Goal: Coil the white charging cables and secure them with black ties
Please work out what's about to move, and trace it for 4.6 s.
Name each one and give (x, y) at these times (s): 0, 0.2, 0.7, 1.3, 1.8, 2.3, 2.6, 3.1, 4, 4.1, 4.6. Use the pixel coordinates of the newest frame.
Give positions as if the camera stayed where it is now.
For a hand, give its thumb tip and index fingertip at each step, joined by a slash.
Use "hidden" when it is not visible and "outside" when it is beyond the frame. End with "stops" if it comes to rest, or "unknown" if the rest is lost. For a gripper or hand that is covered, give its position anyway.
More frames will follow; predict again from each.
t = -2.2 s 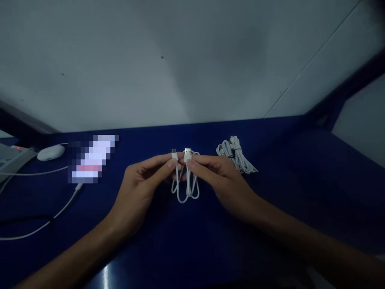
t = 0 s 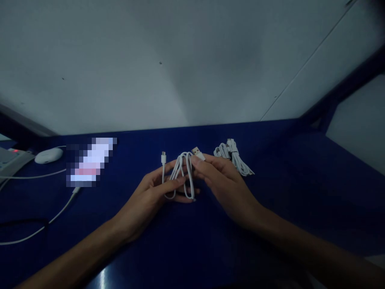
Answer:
white charging cable: (182, 174) (182, 175) (179, 167) (180, 169) (183, 169) (181, 166) (179, 166) (179, 167) (177, 169) (177, 169) (181, 169)
left hand: (187, 175)/(194, 162) (182, 171)/(194, 168) (176, 165)/(186, 156) (177, 166)/(188, 153) (173, 163)/(182, 158) (163, 157)/(177, 158) (159, 156)/(170, 162) (161, 159)/(169, 164) (159, 156)/(171, 162) (159, 156)/(171, 162) (164, 160)/(177, 153)
right hand: (186, 158)/(183, 180) (191, 150)/(197, 180) (205, 140)/(190, 153) (183, 158)/(182, 172) (183, 159)/(182, 171) (186, 156)/(184, 169) (187, 158)/(193, 179) (189, 154)/(190, 170) (182, 160)/(177, 166) (181, 162)/(179, 167) (184, 158)/(184, 164)

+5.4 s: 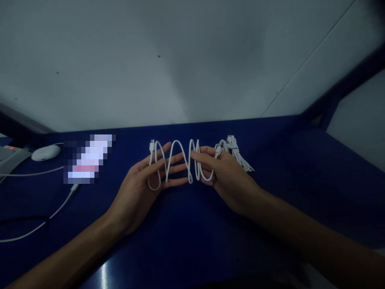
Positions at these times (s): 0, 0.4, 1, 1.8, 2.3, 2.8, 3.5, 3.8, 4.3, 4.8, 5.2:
white charging cable: (183, 162) (184, 162) (183, 163) (185, 163) (186, 165) (185, 166) (185, 166) (189, 168) (188, 167) stops
left hand: (170, 157)/(171, 143) (167, 154)/(167, 139) (165, 152)/(168, 139) (168, 154)/(169, 141) (169, 156)/(174, 142) (169, 155)/(175, 144) (170, 155)/(177, 143) (181, 163)/(183, 145) (180, 162)/(181, 146) (181, 161)/(177, 140) (179, 159)/(176, 139)
right hand: (188, 150)/(189, 157) (187, 151)/(188, 157) (186, 152)/(187, 158) (187, 153)/(190, 158) (185, 155)/(190, 159) (185, 157)/(191, 157) (186, 156)/(201, 168) (190, 154)/(202, 168) (192, 153)/(193, 165) (193, 153)/(196, 169) (198, 148)/(193, 165)

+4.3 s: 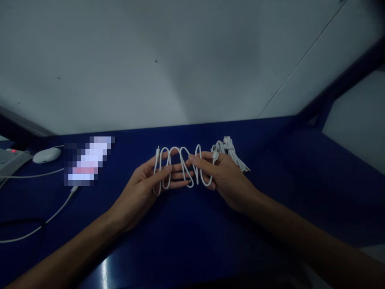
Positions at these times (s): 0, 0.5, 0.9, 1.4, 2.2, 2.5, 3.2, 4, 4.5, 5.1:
left hand: (175, 163)/(177, 148) (176, 163)/(173, 143) (174, 161)/(172, 141) (173, 161)/(172, 144) (173, 162)/(175, 146) (173, 160)/(174, 145) (170, 157)/(176, 144) (171, 156)/(177, 144) (171, 156)/(176, 143) (168, 156)/(174, 143)
right hand: (187, 155)/(188, 167) (187, 155)/(191, 170) (192, 150)/(188, 166) (187, 158)/(187, 167) (188, 158)/(196, 173) (186, 161)/(195, 173) (186, 159)/(193, 171) (186, 158)/(192, 172) (186, 158)/(192, 171) (185, 160)/(189, 170)

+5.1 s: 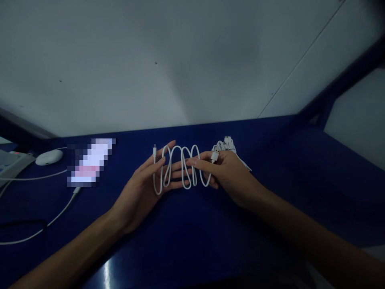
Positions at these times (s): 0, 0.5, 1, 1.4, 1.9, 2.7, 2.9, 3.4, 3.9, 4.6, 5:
white charging cable: (182, 167) (183, 167) (183, 167) (182, 167) (182, 167) (176, 172) (173, 176) (171, 176) (174, 178) (178, 190) (189, 184)
left hand: (170, 156)/(175, 143) (170, 155)/(175, 142) (171, 155)/(175, 141) (168, 156)/(174, 143) (159, 153)/(171, 143) (164, 153)/(177, 144) (168, 156)/(179, 146) (170, 154)/(184, 149) (181, 167)/(187, 181) (179, 170)/(185, 163) (188, 172)/(185, 203)
right hand: (187, 159)/(191, 169) (188, 160)/(190, 169) (188, 158)/(189, 168) (188, 158)/(188, 167) (198, 156)/(194, 162) (189, 157)/(178, 163) (184, 166)/(176, 170) (184, 166)/(176, 170) (189, 164)/(180, 157) (183, 176)/(190, 191) (188, 170)/(192, 185)

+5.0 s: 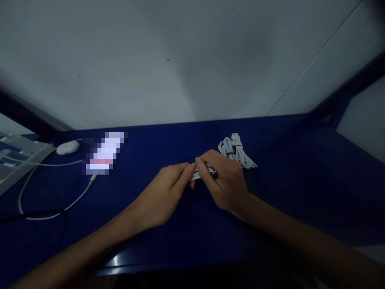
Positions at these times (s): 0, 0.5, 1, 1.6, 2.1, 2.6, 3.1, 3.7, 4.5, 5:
white charging cable: (197, 173) (201, 172) (199, 172) (197, 170) (199, 172) (202, 190) (201, 195) (203, 194) (200, 194) (167, 145)
left hand: (197, 163)/(193, 189) (197, 166)/(199, 187) (198, 163)/(191, 188) (193, 165)/(188, 184) (198, 168)/(193, 187) (207, 179)/(201, 203) (212, 183)/(214, 212) (213, 183)/(217, 207) (209, 183)/(201, 206) (173, 148)/(170, 161)
right hand: (197, 161)/(200, 175) (196, 166)/(201, 167) (204, 173)/(198, 166) (199, 172)/(196, 159) (200, 167)/(198, 170) (198, 166)/(207, 183) (202, 173)/(210, 188) (202, 170)/(210, 185) (199, 168)/(209, 183) (204, 156)/(196, 155)

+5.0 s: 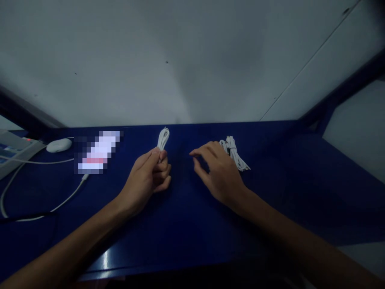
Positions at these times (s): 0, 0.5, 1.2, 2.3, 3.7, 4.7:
white charging cable: (161, 146) (164, 146) (177, 154) (185, 164) (183, 164) (184, 158)
black tie: hidden hidden (192, 141) (207, 139) (189, 157) (181, 159)
left hand: (167, 149)/(164, 161) (170, 149)/(167, 163) (178, 158)/(174, 175) (182, 169)/(182, 182) (181, 168)/(177, 182) (181, 162)/(178, 180)
right hand: (197, 157)/(189, 156) (188, 163)/(183, 168) (197, 157)/(194, 158) (202, 147)/(205, 149) (187, 165)/(190, 162) (183, 170)/(183, 164)

